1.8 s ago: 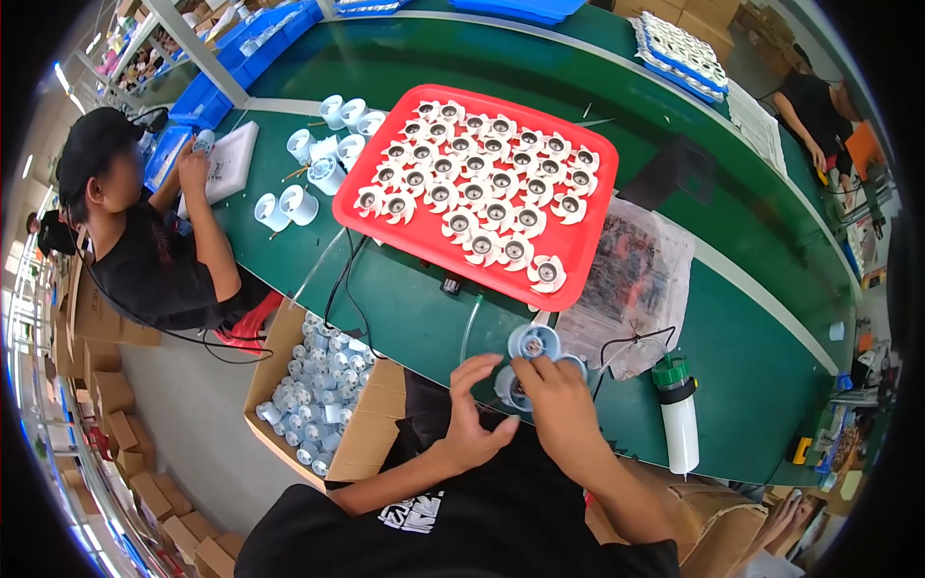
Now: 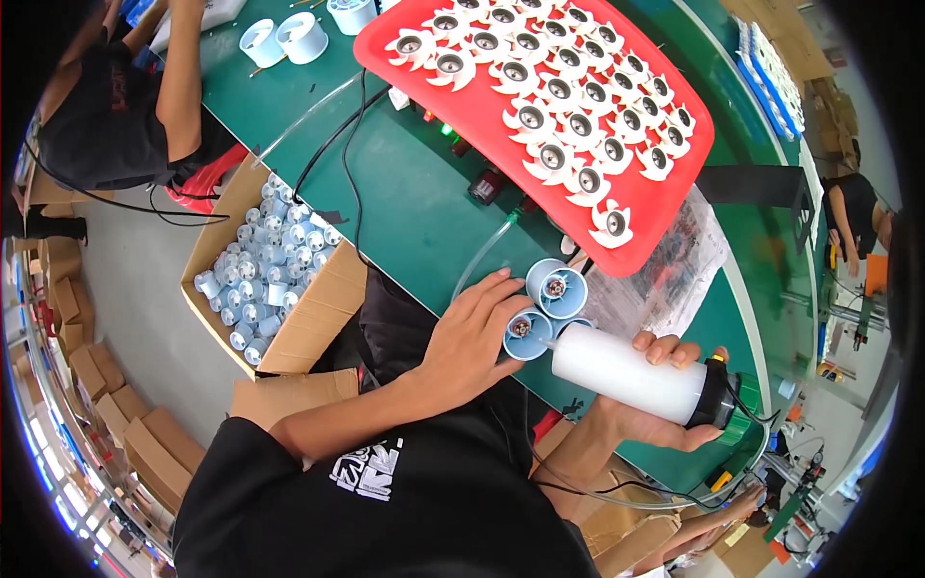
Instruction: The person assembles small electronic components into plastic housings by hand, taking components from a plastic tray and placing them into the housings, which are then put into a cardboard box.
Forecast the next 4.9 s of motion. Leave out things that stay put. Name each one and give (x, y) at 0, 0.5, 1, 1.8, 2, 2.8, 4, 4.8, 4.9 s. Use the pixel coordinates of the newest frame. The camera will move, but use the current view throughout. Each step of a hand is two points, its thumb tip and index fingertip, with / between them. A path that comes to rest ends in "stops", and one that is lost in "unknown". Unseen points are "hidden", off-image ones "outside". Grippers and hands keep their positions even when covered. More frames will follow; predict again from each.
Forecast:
white glue dispenser with green cap: (643, 379) (639, 375) (638, 377) (647, 383) (673, 405) (664, 392) (675, 366) (663, 342) (663, 343)
right hand: (714, 447)/(717, 348) (710, 446)/(702, 350) (707, 449)/(708, 349) (716, 442)/(719, 351) (726, 473)/(735, 389) (719, 454)/(731, 373) (733, 445)/(745, 345) (728, 420)/(738, 324) (726, 422)/(736, 327)

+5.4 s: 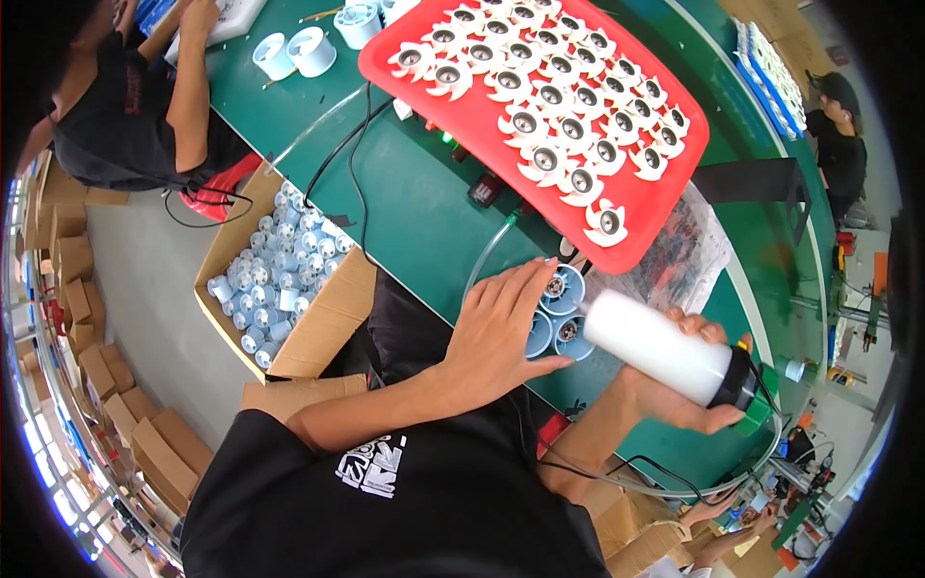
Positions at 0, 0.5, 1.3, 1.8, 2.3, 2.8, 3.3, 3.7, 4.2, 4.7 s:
white glue dispenser with green cap: (669, 353) (706, 424) (675, 421) stops
light blue plastic housing: (536, 334) (536, 334) (525, 329) (524, 326) (514, 329) (518, 346) (525, 359) (511, 364) (385, 205) (315, 76)
white fan impeller: (607, 152) (607, 152) (607, 152) (606, 143) (593, 284) (522, 348) (529, 361) (512, 366) (371, 202) (310, 70)
left hand: (560, 359)/(550, 262) (533, 351)/(523, 273) (521, 339)/(522, 285) (522, 342)/(525, 293) (509, 347)/(517, 295) (503, 358)/(519, 304) (508, 373)/(531, 319) (518, 382)/(509, 324) (415, 234)/(353, 164) (333, 86)/(292, 69)
right hand: (734, 434)/(742, 334) (690, 417)/(719, 419) (626, 254)/(624, 228) (608, 189)/(608, 177) (599, 308)/(611, 295) (538, 353)/(554, 343) (551, 375)/(553, 367) (633, 387)/(604, 409) (634, 385)/(600, 394) (626, 383)/(593, 390)

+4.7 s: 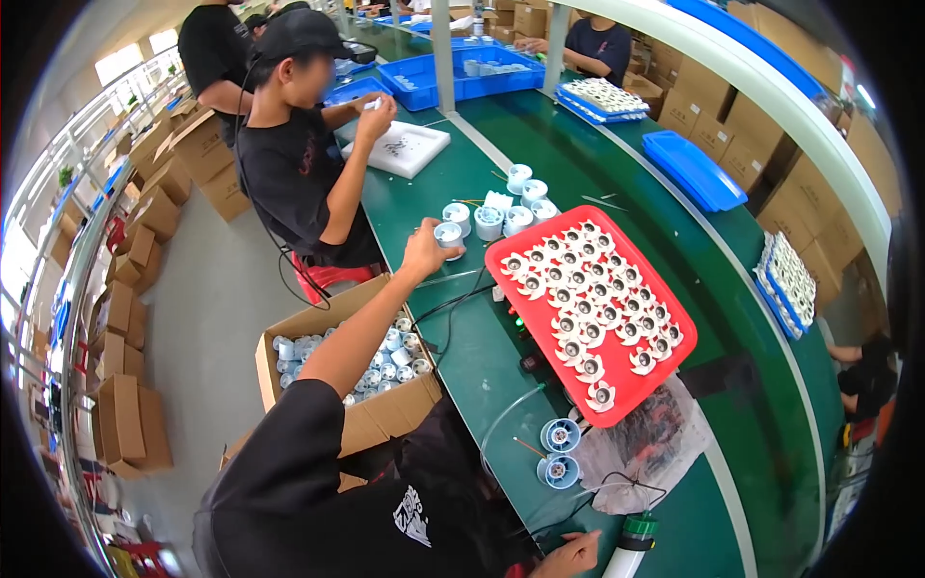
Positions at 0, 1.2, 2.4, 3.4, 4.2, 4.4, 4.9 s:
light blue plastic housing: (448, 238) (457, 215) stops
light blue plastic housing: (561, 436) (563, 430) (547, 434) (542, 442) (540, 453) (542, 454) (545, 462)
white fan impeller: (643, 360) (644, 354) hidden (544, 442) (543, 453) (543, 453) (548, 465)
left hand: (459, 253)/(436, 225) (552, 456)/(569, 409) (540, 455)/(554, 415) (521, 457)/(552, 421) (526, 473)/(553, 436) (526, 474)/(553, 433) (524, 481)/(558, 443)
right hand: (596, 532)/(567, 537) (633, 377)/(634, 373) (644, 364)/(646, 359) (551, 455)/(553, 457) (547, 456)/(553, 462) (560, 456)/(568, 457) (550, 464)/(553, 471)

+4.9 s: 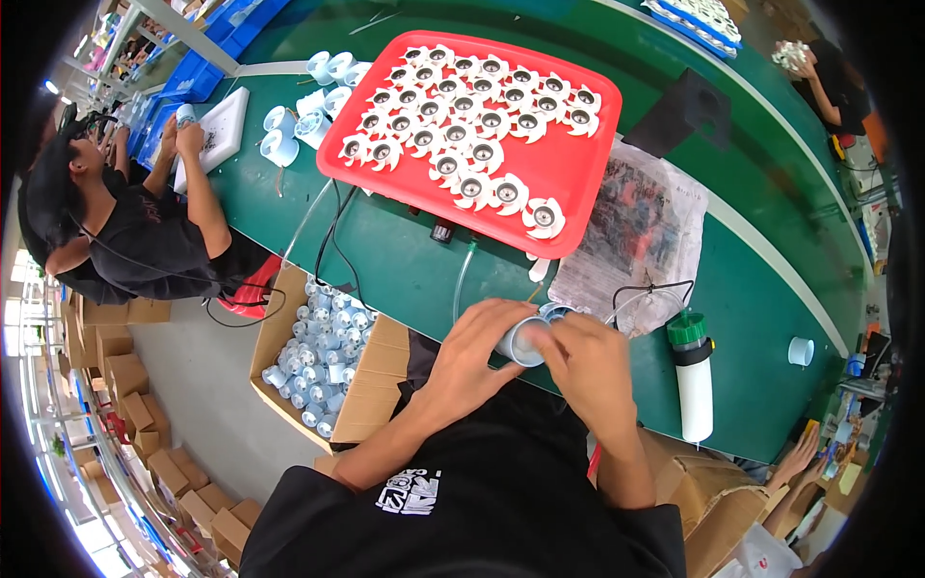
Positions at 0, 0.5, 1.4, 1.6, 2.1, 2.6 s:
light blue plastic housing: (525, 341) (351, 288) (273, 130) stops
light blue plastic housing: (556, 314) (556, 314) (556, 314) (556, 314) (552, 345) (551, 343)
white fan impeller: (529, 342) (370, 279) hidden hidden hidden hidden
white fan impeller: (493, 120) (493, 120) (493, 120) (493, 120) (562, 279) (552, 343)
left hand: (526, 361)/(530, 303) (409, 303)/(343, 262) (522, 357)/(508, 314) (553, 364)/(539, 303) (552, 364)/(547, 318) (546, 364)/(549, 314)
right hand: (536, 334)/(546, 337) (650, 354)/(627, 383) (540, 158)/(534, 145) (533, 140)/(530, 134) (587, 313)/(574, 302) (570, 344)/(570, 348)

